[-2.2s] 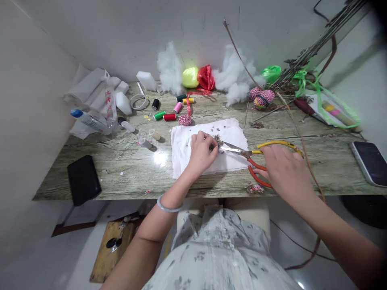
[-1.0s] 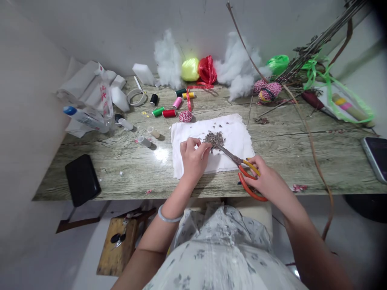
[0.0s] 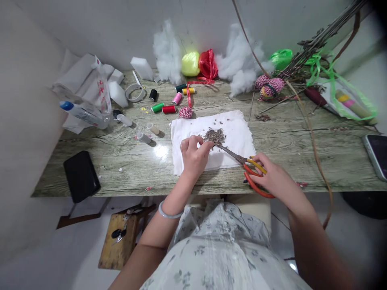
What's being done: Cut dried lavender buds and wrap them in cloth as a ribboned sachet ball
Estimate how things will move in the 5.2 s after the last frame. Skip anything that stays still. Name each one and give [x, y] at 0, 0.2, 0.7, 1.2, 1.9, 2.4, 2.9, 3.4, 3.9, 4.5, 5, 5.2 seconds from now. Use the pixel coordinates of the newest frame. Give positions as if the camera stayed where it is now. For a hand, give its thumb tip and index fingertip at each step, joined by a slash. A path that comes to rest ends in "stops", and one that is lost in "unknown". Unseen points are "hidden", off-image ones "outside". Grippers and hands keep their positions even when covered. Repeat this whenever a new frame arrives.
scissors with red and yellow handles: [246, 164] [245, 163] [248, 160] [241, 160] [244, 157] [239, 159] [241, 159] [239, 159] [241, 159] [238, 158] stops
right hand: [246, 174]/[253, 167] [246, 174]/[252, 168] [244, 177]/[254, 161] [237, 178]/[247, 160] [243, 168]/[251, 161] [235, 175]/[245, 160] [241, 170]/[249, 164] [236, 175]/[245, 161] [241, 170]/[248, 164] [235, 173]/[245, 159] stops

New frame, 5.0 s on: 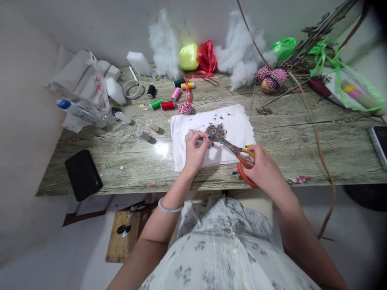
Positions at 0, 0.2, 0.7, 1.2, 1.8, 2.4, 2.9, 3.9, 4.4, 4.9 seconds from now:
scissors with red and yellow handles: [238, 152] [238, 152] [239, 153] [241, 153] [242, 152] [241, 153] [245, 151] [243, 153] [244, 153] [249, 151]
right hand: [236, 167]/[246, 150] [236, 166]/[246, 151] [239, 164]/[246, 158] [240, 167]/[249, 153] [242, 163]/[249, 155] [240, 165]/[248, 153] [245, 162]/[252, 153] [242, 164]/[250, 154] [242, 165]/[252, 153] [250, 161]/[258, 154]

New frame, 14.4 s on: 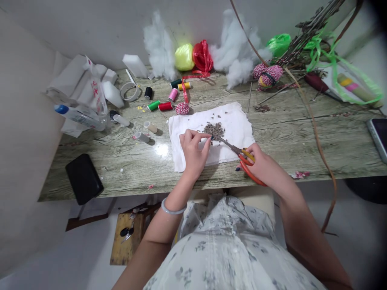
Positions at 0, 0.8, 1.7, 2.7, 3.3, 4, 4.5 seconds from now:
scissors with red and yellow handles: [240, 153] [240, 154] [242, 151] [240, 154] [241, 154] [245, 148] [249, 149]
right hand: [239, 163]/[246, 156] [238, 164]/[247, 158] [240, 159]/[248, 154] [238, 163]/[246, 157] [238, 162]/[246, 157] [242, 162]/[255, 145] [249, 162]/[261, 145]

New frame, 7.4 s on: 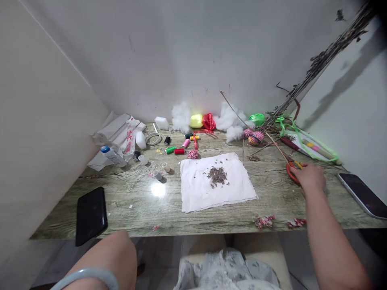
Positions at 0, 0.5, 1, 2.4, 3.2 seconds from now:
right hand: [290, 167]/[302, 166] [290, 166]/[300, 165] [241, 163]/[243, 158] [239, 163]/[238, 164] [236, 168]/[239, 162]

